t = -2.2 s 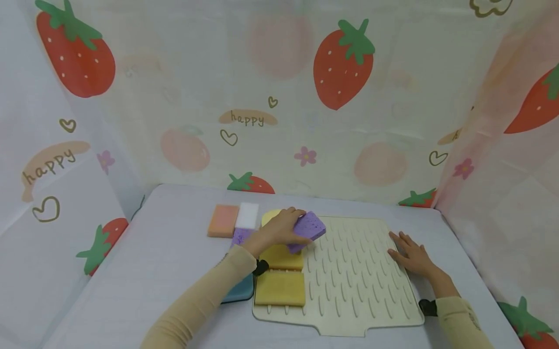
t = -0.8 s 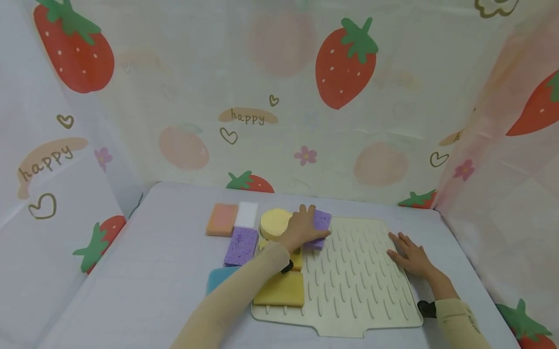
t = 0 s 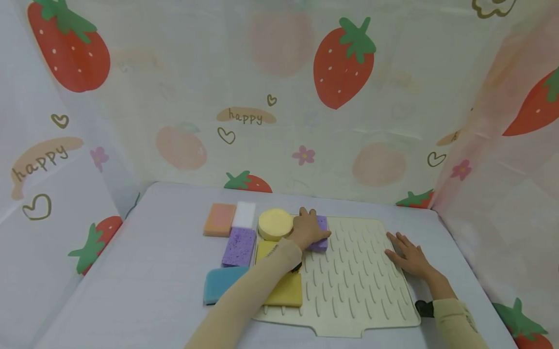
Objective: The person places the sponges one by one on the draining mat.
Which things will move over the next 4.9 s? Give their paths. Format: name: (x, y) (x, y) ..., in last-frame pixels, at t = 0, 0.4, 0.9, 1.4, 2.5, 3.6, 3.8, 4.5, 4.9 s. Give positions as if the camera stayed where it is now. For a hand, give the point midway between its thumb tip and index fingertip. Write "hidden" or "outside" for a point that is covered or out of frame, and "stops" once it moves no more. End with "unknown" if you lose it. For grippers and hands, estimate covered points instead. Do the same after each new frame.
blue sponge: (223, 282) (223, 282) (223, 282) (223, 282) (223, 282) (223, 282) (223, 282) (227, 289) (231, 291)
left hand: (315, 219) (314, 219) (313, 218) (314, 213) (292, 228) (243, 267) (240, 274) (236, 277) (240, 272)

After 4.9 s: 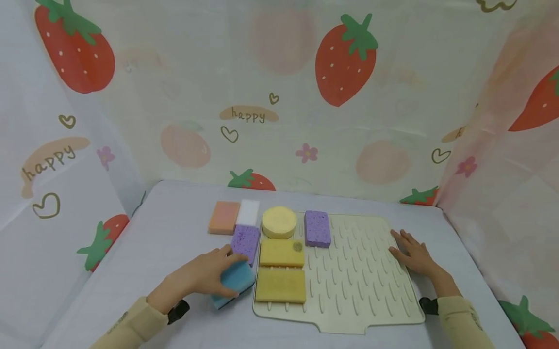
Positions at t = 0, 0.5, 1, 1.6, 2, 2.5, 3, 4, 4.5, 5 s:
blue sponge: (233, 284) (260, 275) (289, 271) (315, 269) (326, 266) (329, 262) (326, 258) stops
left hand: (244, 269) (267, 262) (295, 257) (319, 257) (329, 258) (332, 255) (328, 253) (328, 252) (329, 253) (311, 240)

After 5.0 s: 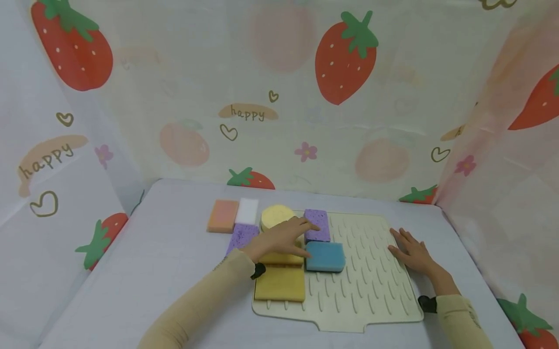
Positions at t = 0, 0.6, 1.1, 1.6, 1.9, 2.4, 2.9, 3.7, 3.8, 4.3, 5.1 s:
pink and orange sponge: (223, 215) (223, 215) (223, 215) (223, 215) (224, 214) (221, 211) (228, 206) (258, 217) (262, 219) (281, 231) (315, 255)
left hand: (310, 239) (271, 216) (245, 208) (233, 208) (229, 208) (220, 205) (229, 201) (258, 210) (261, 213) (278, 224) (311, 249)

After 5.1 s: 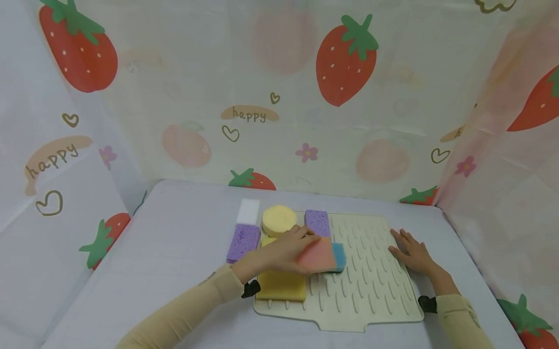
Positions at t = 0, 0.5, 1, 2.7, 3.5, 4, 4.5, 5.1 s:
pink and orange sponge: (315, 255) (333, 277) (337, 289) (331, 289) stops
left hand: (312, 249) (330, 267) (332, 279) (312, 261) (268, 239) (252, 236) (249, 240) (247, 243)

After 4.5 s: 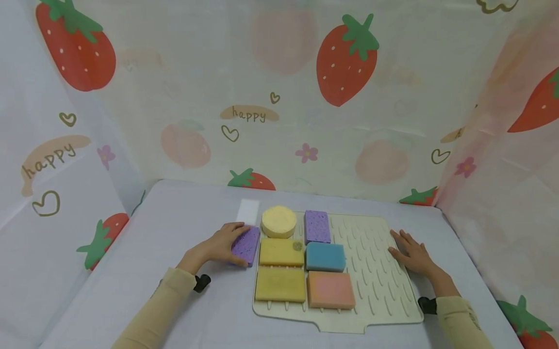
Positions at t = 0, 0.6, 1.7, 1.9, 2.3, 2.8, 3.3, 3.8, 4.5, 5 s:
purple sponge: (245, 246) (244, 248) (265, 232) (271, 230) (286, 228) (304, 227) (321, 224) (336, 222) (348, 223) (349, 227)
left hand: (248, 240) (246, 243) (269, 227) (275, 226) (289, 225) (306, 224) unknown

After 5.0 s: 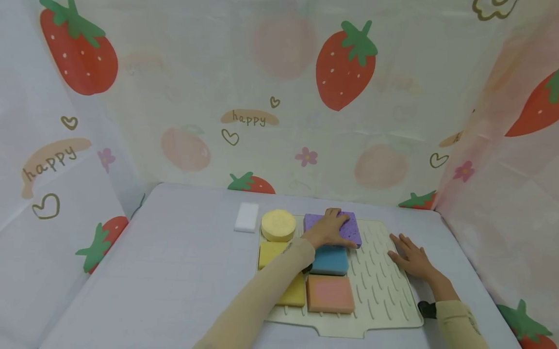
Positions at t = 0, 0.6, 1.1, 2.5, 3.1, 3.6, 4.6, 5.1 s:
left hand: (345, 227) (345, 228) (348, 224) (348, 227) (348, 229) (351, 223) (326, 209) (300, 201)

